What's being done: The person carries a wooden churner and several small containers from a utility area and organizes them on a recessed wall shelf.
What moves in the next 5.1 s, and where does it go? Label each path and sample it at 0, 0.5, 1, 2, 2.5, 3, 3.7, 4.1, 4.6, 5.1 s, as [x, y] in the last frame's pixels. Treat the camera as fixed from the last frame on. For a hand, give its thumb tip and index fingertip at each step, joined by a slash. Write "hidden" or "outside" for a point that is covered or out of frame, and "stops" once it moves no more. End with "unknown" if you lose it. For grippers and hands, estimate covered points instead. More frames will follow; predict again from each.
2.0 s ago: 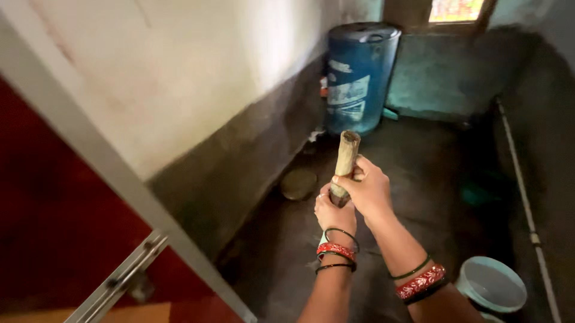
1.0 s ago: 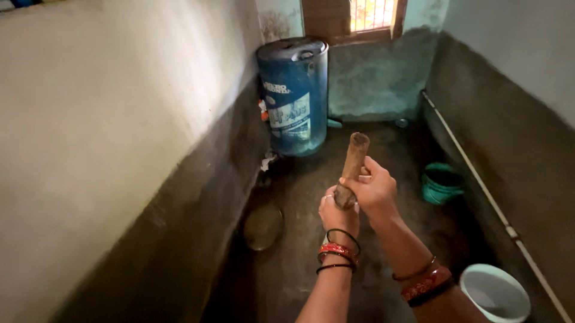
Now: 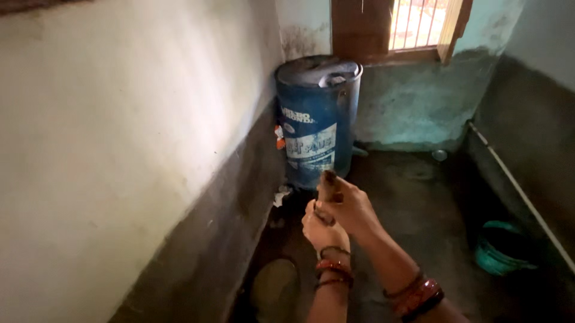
wooden churner stick: [327, 199] [310, 178] [272, 167] [233, 199] [229, 214] [237, 250] [234, 259] [234, 260] [232, 261] [229, 256]
left hand: [336, 207]/[325, 201] [314, 170]/[302, 167] [272, 146]/[264, 147] [223, 177]/[220, 180] [223, 193]/[216, 194] [221, 210]/[220, 217] [223, 225]/[218, 231] [215, 222]/[216, 231] [207, 215]/[210, 224] [207, 215]/[209, 226]
right hand: [320, 202]/[327, 176] [300, 159]/[301, 151] [262, 136]/[263, 132] [220, 176]/[216, 170] [220, 189]/[215, 186] [231, 224]/[227, 222] [227, 238]/[221, 239] [218, 234]/[215, 235] [216, 227]/[214, 230] [222, 228]/[222, 231]

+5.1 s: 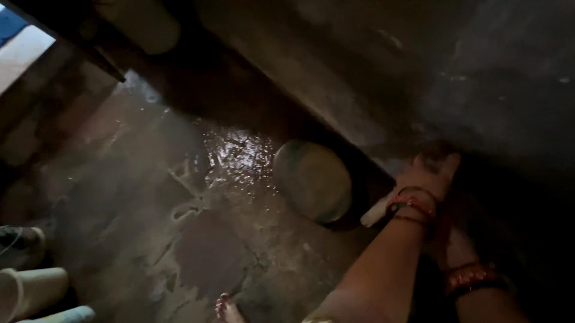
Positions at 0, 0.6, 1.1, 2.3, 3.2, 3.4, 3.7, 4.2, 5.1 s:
wooden churner stick: [395, 196] [422, 179] [422, 179] hidden hidden hidden hidden hidden hidden
left hand: [451, 159]/[428, 163] [355, 156]/[362, 164] [185, 109]/[192, 99] outside outside outside outside outside outside
right hand: [422, 190]/[419, 189] [377, 172]/[375, 165] [205, 119]/[210, 108] outside outside outside outside outside outside

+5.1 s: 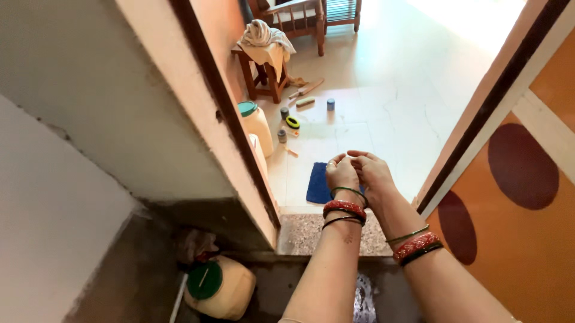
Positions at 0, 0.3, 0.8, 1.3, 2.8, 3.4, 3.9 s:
left hand: [347, 158]/[346, 154] [352, 129]/[353, 127] [338, 97]/[341, 93] [321, 75]/[322, 72] [299, 40]/[301, 43] [291, 48]/[291, 50] [299, 49]/[297, 54]
right hand: [356, 160]/[350, 153] [358, 132]/[352, 127] [346, 95]/[342, 92] [328, 72]/[324, 71] [302, 35]/[299, 36] [297, 40]/[295, 41] [302, 49]/[299, 50]

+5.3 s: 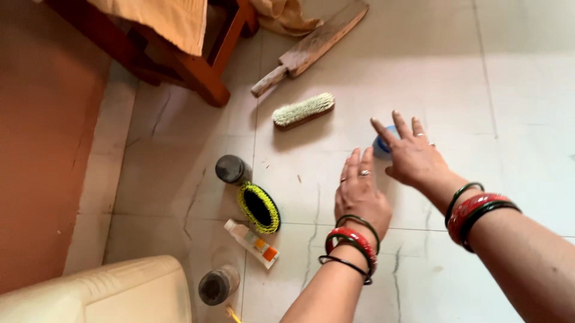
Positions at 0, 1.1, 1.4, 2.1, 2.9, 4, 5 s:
small blue plastic jar: [385, 143] [359, 202] [339, 215] [329, 228] [376, 146] hidden hidden
left hand: [373, 191]/[367, 147] [353, 237]/[340, 196] [333, 254]/[316, 210] [331, 244]/[293, 217] unknown
right hand: [390, 172]/[372, 122] [357, 226]/[363, 191] [329, 245]/[327, 200] [316, 224]/[323, 205] unknown

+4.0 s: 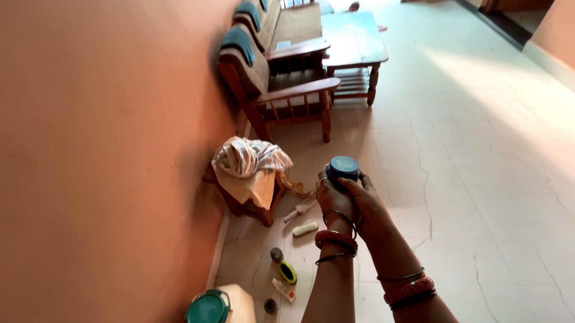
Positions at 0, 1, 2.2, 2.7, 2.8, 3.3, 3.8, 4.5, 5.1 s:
small blue plastic jar: [343, 172] [341, 155] [366, 285] outside outside outside outside hidden hidden
left hand: [355, 178]/[332, 165] [356, 161]/[315, 141] [341, 313]/[338, 277] outside outside outside unknown
right hand: [342, 178]/[345, 167] [340, 162]/[346, 147] outside/[385, 289] outside outside outside unknown

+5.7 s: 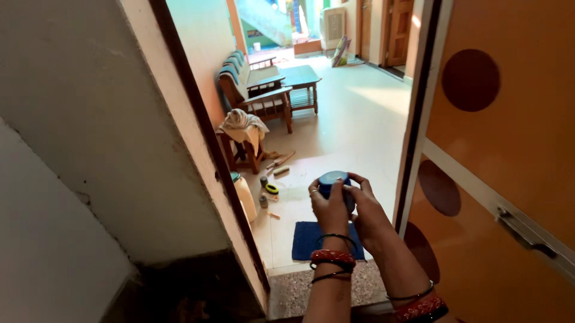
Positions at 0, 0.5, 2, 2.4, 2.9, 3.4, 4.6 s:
small blue plastic jar: [335, 190] [357, 212] hidden hidden hidden hidden hidden
left hand: [337, 179]/[322, 177] [374, 211]/[341, 199] unknown
right hand: [348, 187]/[348, 174] [355, 239]/[374, 201] unknown

